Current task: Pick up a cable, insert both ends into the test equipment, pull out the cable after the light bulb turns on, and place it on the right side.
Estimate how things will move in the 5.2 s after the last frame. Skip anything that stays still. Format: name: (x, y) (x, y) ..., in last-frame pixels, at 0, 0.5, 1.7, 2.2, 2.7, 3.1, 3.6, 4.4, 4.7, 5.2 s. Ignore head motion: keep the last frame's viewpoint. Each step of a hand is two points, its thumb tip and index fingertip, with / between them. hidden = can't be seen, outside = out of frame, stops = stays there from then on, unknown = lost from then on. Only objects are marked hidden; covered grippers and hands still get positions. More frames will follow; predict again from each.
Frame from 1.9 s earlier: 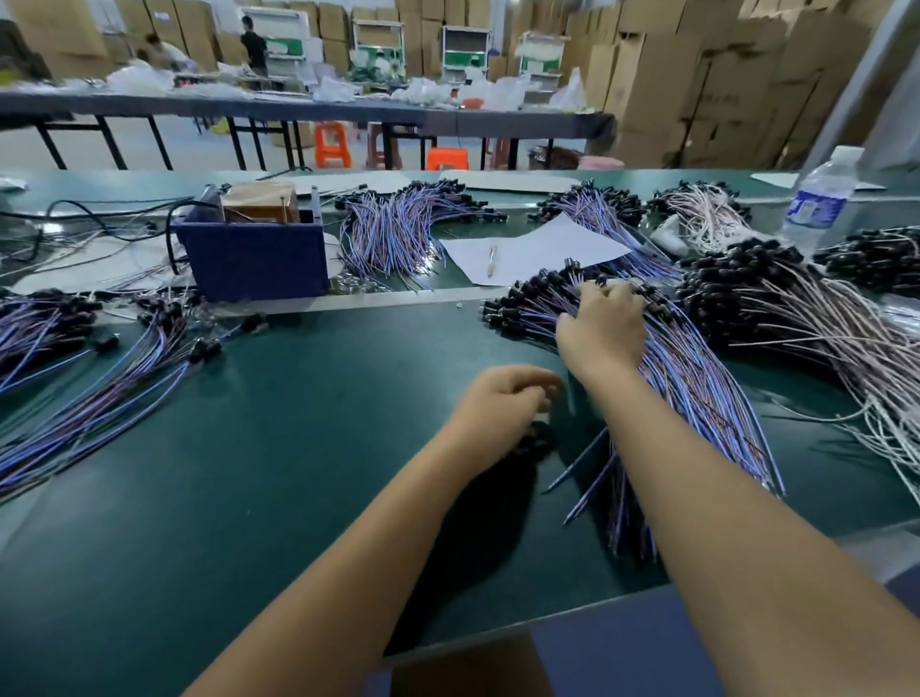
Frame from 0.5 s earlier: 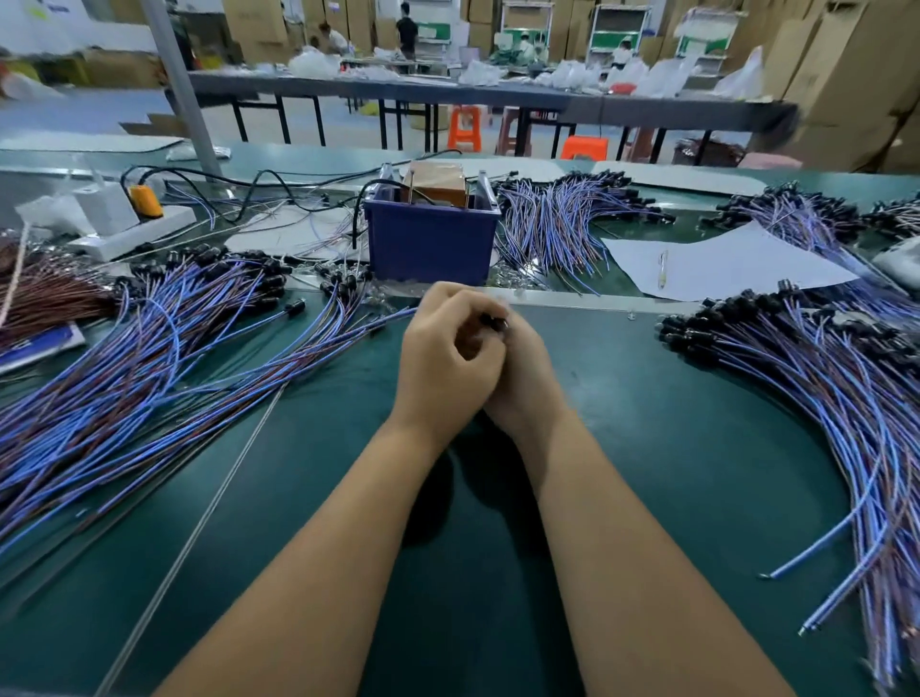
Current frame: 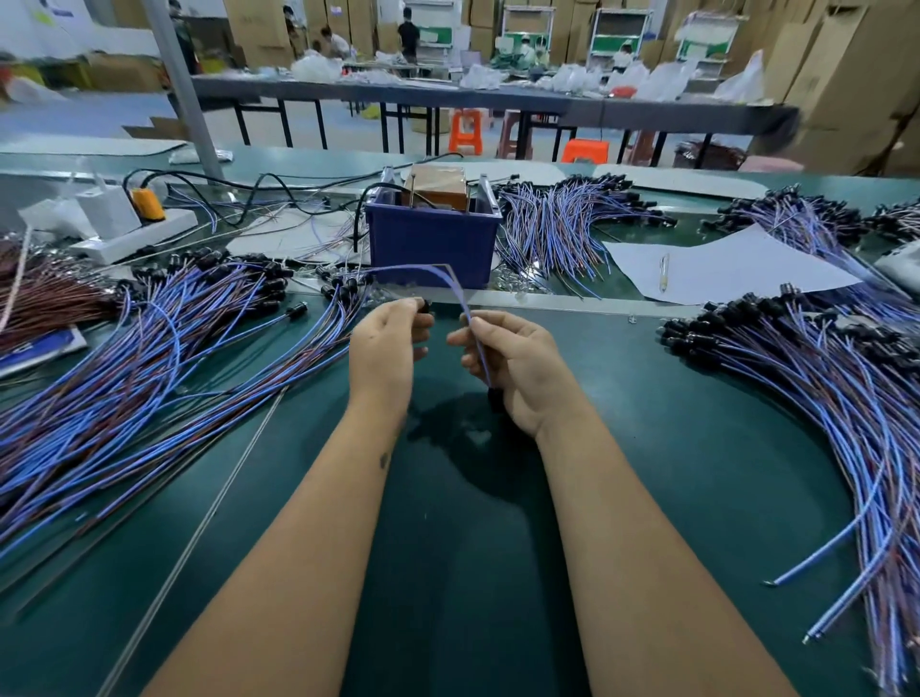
blue and brown cable with black bulb socket: (448, 276) (409, 314) (418, 338) (415, 331) (417, 332) (419, 331) (418, 333) (437, 339) (421, 317) (495, 316)
left hand: (408, 306)/(429, 310) (421, 311)/(424, 302) (413, 334)/(408, 300) (410, 334)/(410, 297) (415, 334)/(415, 298) (415, 333)/(413, 299) (414, 333)/(413, 298) (436, 313)/(445, 319) (408, 301)/(413, 305) (435, 326)/(438, 327)
right hand: (468, 323)/(460, 322) (434, 346)/(414, 394) (502, 313)/(493, 312) (499, 313)/(490, 314) (497, 317)/(486, 318) (496, 316)/(485, 317) (497, 317)/(485, 318) (455, 326)/(439, 324) (409, 362)/(416, 303) (546, 304)/(522, 303)

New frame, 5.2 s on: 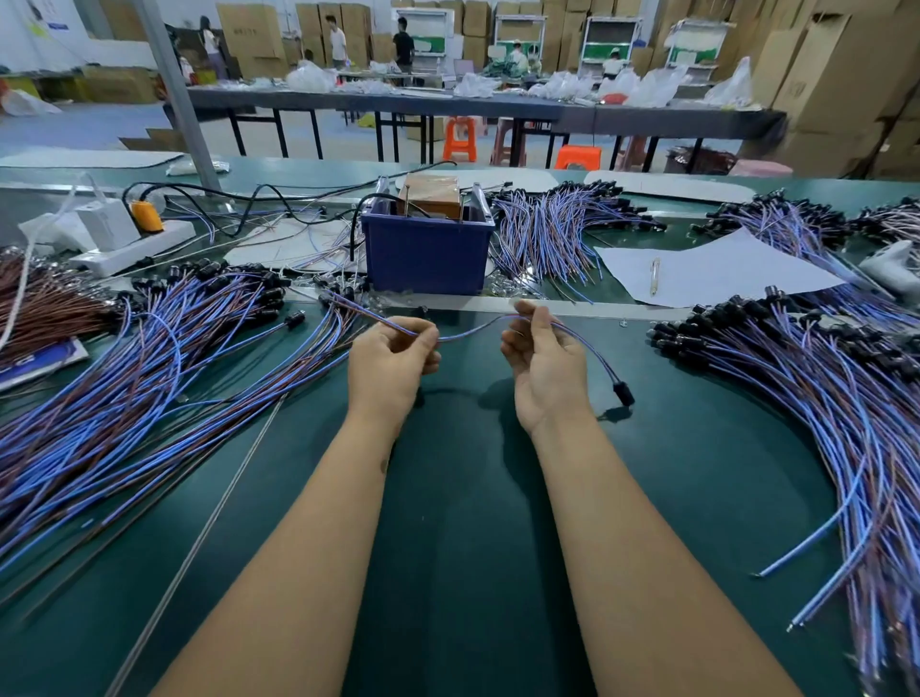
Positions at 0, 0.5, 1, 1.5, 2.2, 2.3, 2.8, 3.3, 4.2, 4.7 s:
blue and brown cable with black bulb socket: (489, 322) (753, 342) hidden hidden hidden hidden hidden hidden hidden hidden
blue and brown cable with black bulb socket: hidden hidden hidden (280, 387) (377, 340) (380, 332) (432, 276) (431, 272) (458, 321) (396, 309)
left hand: (431, 333)/(433, 333) (731, 398)/(752, 380) (659, 391)/(686, 384) (364, 349)/(358, 322) (465, 318)/(484, 287) (471, 312)/(492, 283) (417, 305)/(443, 306) (430, 276)/(456, 275) (457, 317)/(469, 316) (395, 303)/(415, 292)
right hand: (538, 310)/(514, 309) (742, 251)/(717, 282) (790, 333)/(814, 318) (447, 351)/(451, 334) (471, 294)/(421, 309) (499, 286)/(419, 305) (460, 324)/(462, 308) (474, 298)/(446, 332) (537, 311)/(519, 301) (530, 305)/(516, 301)

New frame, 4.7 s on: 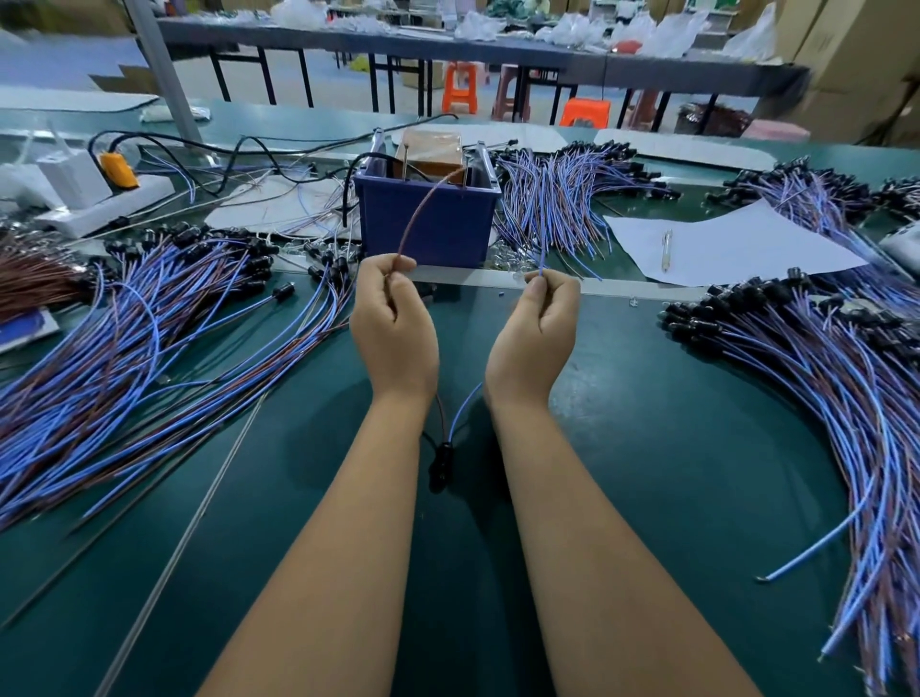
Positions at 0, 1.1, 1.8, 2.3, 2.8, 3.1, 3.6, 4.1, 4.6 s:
blue and brown cable with black bulb socket: (394, 287) (374, 288) (372, 282) (381, 279) (376, 278) stops
left hand: (393, 281)/(415, 270) (368, 277)/(390, 275) (366, 269)/(383, 262) (375, 269)/(390, 262) (368, 268)/(383, 259) stops
right hand: (539, 286)/(524, 282) (499, 295)/(486, 292) (489, 296)/(475, 292) (485, 296)/(471, 292) (483, 296)/(468, 293) (478, 293)/(463, 288) (463, 294)/(450, 286) (468, 291)/(453, 281) (477, 288)/(462, 277)

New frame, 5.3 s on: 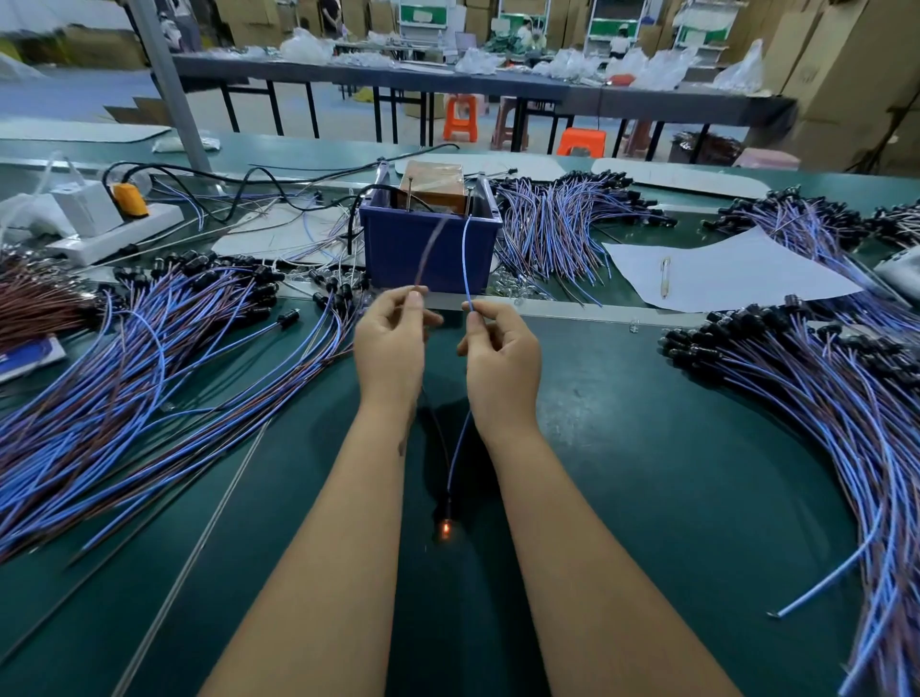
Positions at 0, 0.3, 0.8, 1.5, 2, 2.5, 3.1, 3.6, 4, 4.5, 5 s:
blue and brown cable with black bulb socket: (463, 323) (463, 323) (420, 318) (404, 316) (441, 315) (775, 344) hidden hidden hidden hidden hidden
blue and brown cable with black bulb socket: hidden hidden hidden hidden hidden hidden hidden (299, 377) (315, 390) (377, 364) (546, 366)
left hand: (411, 297)/(427, 293) (459, 304)/(485, 305) (412, 291)/(421, 282) (387, 298)/(397, 308) (402, 296)/(386, 251) (764, 400)/(781, 433) (720, 445)/(738, 461) (389, 354)/(397, 324) (387, 340)/(390, 337) (461, 306)/(485, 316) (477, 331)/(489, 369)
right hand: (473, 315)/(461, 305) (462, 320)/(452, 310) (417, 356)/(417, 303) (403, 352)/(396, 310) (438, 318)/(428, 309) (763, 266)/(727, 282) (911, 366)/outside (458, 366)/(470, 346) (457, 363)/(463, 342) (504, 320)/(456, 325) (527, 333)/(512, 323)

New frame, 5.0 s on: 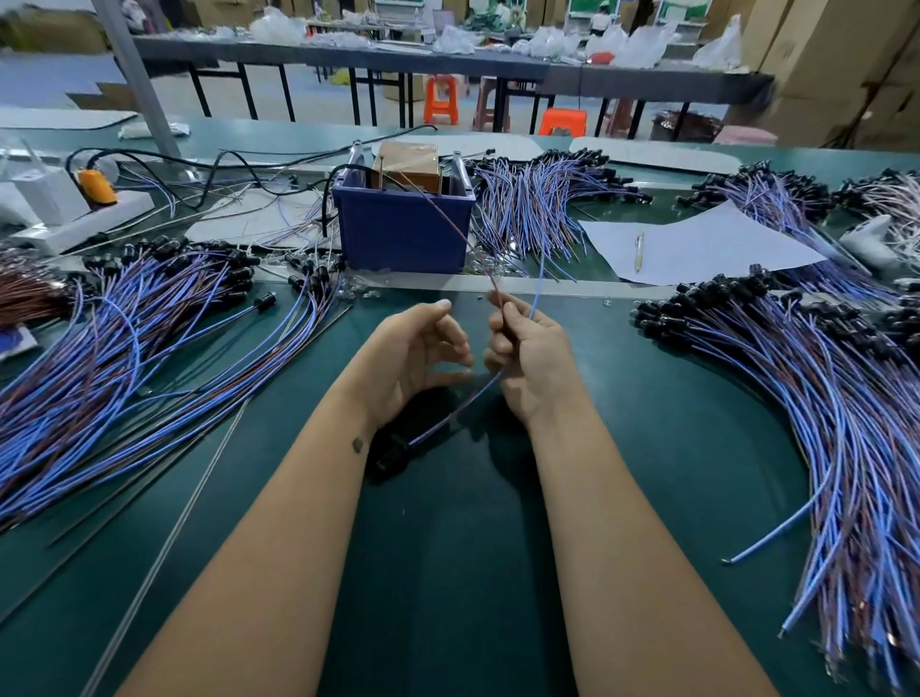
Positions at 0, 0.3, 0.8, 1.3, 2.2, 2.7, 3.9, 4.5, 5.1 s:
blue and brown cable with black bulb socket: (517, 338) (496, 333) (443, 314) (371, 315) (388, 312) (388, 315) (388, 314) (389, 311) (406, 313)
left hand: (450, 305)/(461, 341) (451, 308)/(468, 307) (423, 297)/(434, 300) (364, 285)/(384, 290) (382, 293)/(392, 285) (382, 296)/(393, 288) (381, 294)/(394, 288) (384, 289)/(397, 286) (403, 290)/(408, 285)
right hand: (500, 307)/(485, 297) (496, 297)/(464, 315) (502, 302)/(473, 306) (511, 295)/(495, 300) (472, 291)/(457, 290) (470, 295)/(456, 294) (465, 295)/(452, 291) (481, 286)/(464, 280) (417, 306)/(404, 291)

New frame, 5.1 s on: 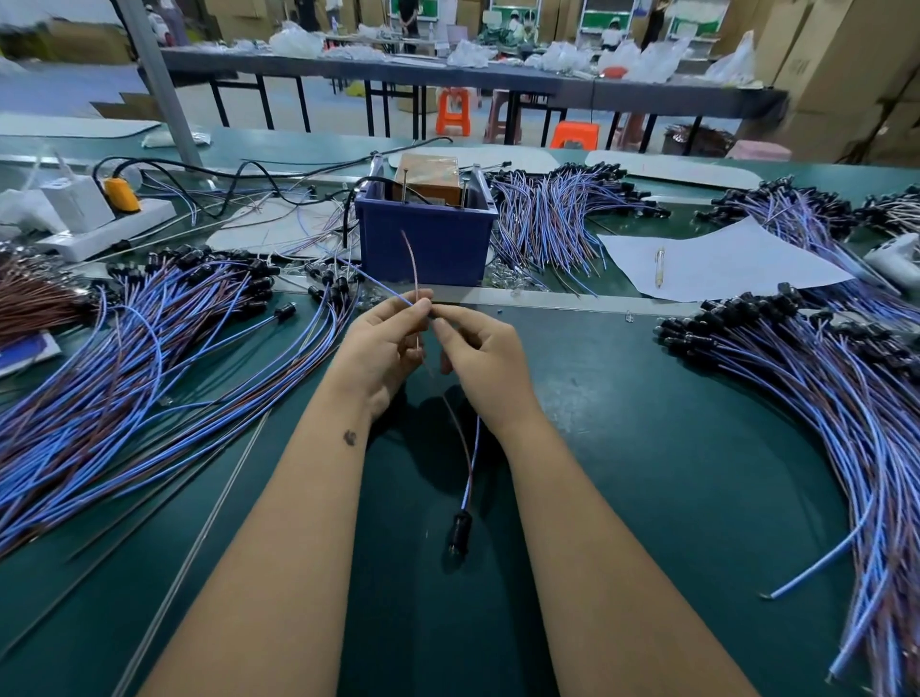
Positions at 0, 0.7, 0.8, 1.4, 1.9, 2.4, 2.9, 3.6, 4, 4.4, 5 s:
blue and brown cable with black bulb socket: (430, 328) (442, 309) (455, 314) (607, 368) outside hidden hidden hidden hidden hidden hidden
blue and brown cable with black bulb socket: hidden hidden hidden hidden hidden hidden hidden (278, 385) (287, 353) (348, 338) (469, 306)
left hand: (425, 304)/(431, 299) (412, 306)/(402, 313) (430, 314)/(418, 323) (596, 385)/(598, 377) (766, 482)/(805, 427) (644, 411)/(697, 417) (355, 334)/(369, 315) (315, 322)/(315, 318) (293, 297)/(302, 290) (377, 309)/(389, 303) (447, 319)/(473, 326)
right hand: (440, 321)/(427, 305) (489, 303)/(475, 292) (500, 306)/(491, 294) (643, 304)/(616, 312) (872, 331)/(859, 344) (697, 310)/(708, 267) (411, 362)/(396, 354) (417, 350)/(401, 354) (419, 348)/(401, 350) (445, 334)/(423, 329) (471, 311)/(471, 298)

